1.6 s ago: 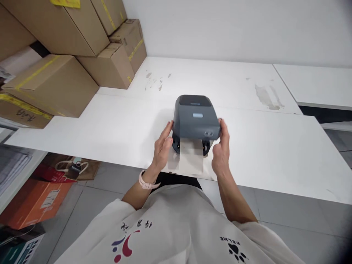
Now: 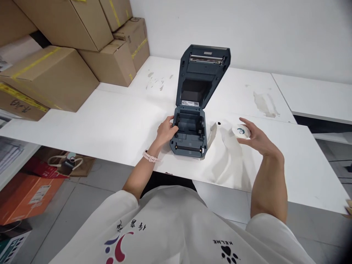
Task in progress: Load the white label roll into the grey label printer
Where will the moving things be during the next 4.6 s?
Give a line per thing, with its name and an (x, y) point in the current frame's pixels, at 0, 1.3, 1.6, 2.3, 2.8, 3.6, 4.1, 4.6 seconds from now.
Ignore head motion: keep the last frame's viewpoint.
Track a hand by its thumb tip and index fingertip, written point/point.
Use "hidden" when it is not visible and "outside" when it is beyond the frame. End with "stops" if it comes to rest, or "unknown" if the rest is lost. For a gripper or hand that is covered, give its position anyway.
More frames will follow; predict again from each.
small white label roll: (218, 125) (185, 128) (182, 128) (185, 128) (187, 127) (187, 127) (188, 130) (189, 159)
right hand: (239, 138)/(242, 118) (189, 130)/(185, 125) (187, 153)/(182, 142) (186, 153)/(182, 142) (184, 155)/(183, 144) (185, 155)/(186, 146) (244, 84)/(246, 69) (217, 125)/(208, 116)

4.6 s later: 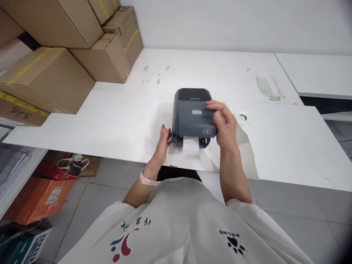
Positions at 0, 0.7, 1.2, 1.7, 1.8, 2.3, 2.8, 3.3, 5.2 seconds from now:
grey label printer: (194, 116) (192, 120) (192, 119) (192, 119) (194, 116) (190, 104) (186, 102) stops
large white label roll: (241, 119) (241, 119) (241, 119) (241, 119) (241, 119) (241, 119) (241, 119) (241, 119) (189, 112)
small white label roll: (191, 146) (191, 146) (192, 150) (191, 148) (191, 148) (191, 148) (185, 122) (253, 171) (216, 108)
left hand: (163, 127)/(162, 124) (176, 141)/(174, 141) (189, 158)/(187, 161) (166, 137)/(168, 130) (166, 133)/(169, 123) (182, 118)/(176, 102) (179, 119)/(175, 101) (179, 118)/(178, 103) unknown
right hand: (218, 111)/(208, 104) (200, 131)/(209, 115) (197, 125)/(211, 107) (211, 128)/(215, 114) (218, 129)/(217, 114) (210, 84)/(215, 68) (184, 120)/(182, 120) (252, 173)/(243, 162) (194, 122)/(190, 111)

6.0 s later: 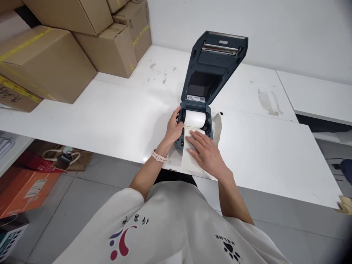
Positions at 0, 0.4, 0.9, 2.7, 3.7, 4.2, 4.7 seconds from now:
grey label printer: (196, 107) (196, 107) (196, 107) (199, 127) stops
large white label roll: (195, 120) (196, 119) (196, 120) (194, 163) stops
left hand: (182, 123)/(182, 106) (184, 121)/(182, 107) (186, 130)/(178, 118) (188, 139)/(182, 129) (185, 156)/(178, 153) (190, 161)/(178, 170) (181, 143)/(176, 129)
right hand: (189, 150)/(184, 137) (189, 150)/(185, 137) (188, 150)/(186, 137) (209, 142)/(223, 126) unknown

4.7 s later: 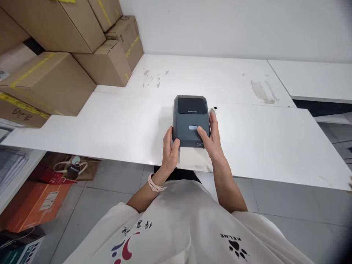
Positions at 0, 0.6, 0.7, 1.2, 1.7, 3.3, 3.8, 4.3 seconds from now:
grey label printer: (191, 121) (191, 121) (191, 121) (193, 104) (189, 109) stops
large white label roll: (193, 157) (193, 157) (193, 157) (193, 157) (187, 115) (222, 113) stops
small white label roll: (215, 109) (215, 109) (215, 109) (215, 109) (215, 109) (213, 109) (200, 106) (185, 121)
left hand: (176, 139)/(171, 127) (175, 139)/(171, 127) (175, 140)/(171, 127) (176, 120)/(172, 110) (175, 122)/(175, 116) (176, 122)/(175, 116) stops
right hand: (199, 129)/(211, 111) (208, 139)/(212, 125) (209, 140)/(211, 126) (215, 87)/(238, 56) (183, 120)/(179, 105) (213, 114)/(210, 110) (202, 111)/(203, 107) (189, 127)/(185, 125)

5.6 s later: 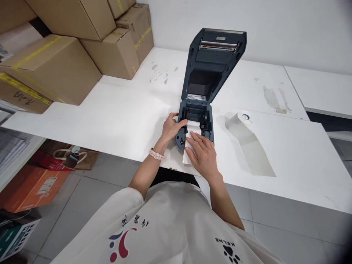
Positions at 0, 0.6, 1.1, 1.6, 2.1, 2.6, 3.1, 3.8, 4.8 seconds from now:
grey label printer: (197, 111) (197, 111) (202, 118) (200, 121) (198, 123) (198, 123) (204, 107) (201, 108) (201, 108)
small white label roll: (194, 125) (194, 124) (194, 151) (194, 151) (194, 158) (194, 157) (194, 157) (192, 124) (225, 113)
left hand: (187, 119)/(180, 115) (187, 149)/(178, 129) (170, 134)/(169, 123) unknown
right hand: (187, 147)/(184, 138) (243, 75)/(251, 60) (233, 110)/(218, 102) unknown

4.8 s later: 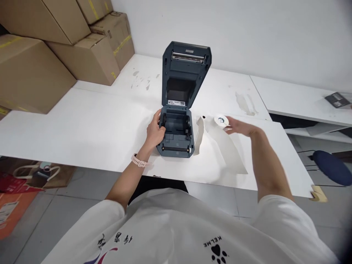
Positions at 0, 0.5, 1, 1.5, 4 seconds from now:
grey label printer: (177, 117) (177, 117) (177, 117) (177, 117) (178, 129)
large white label roll: (221, 122) (206, 114) (175, 122) (174, 124) (175, 167)
right hand: (223, 130)/(218, 119) (199, 129)/(195, 115) (171, 131)/(168, 119) (173, 151)/(167, 142) (188, 141)/(198, 126)

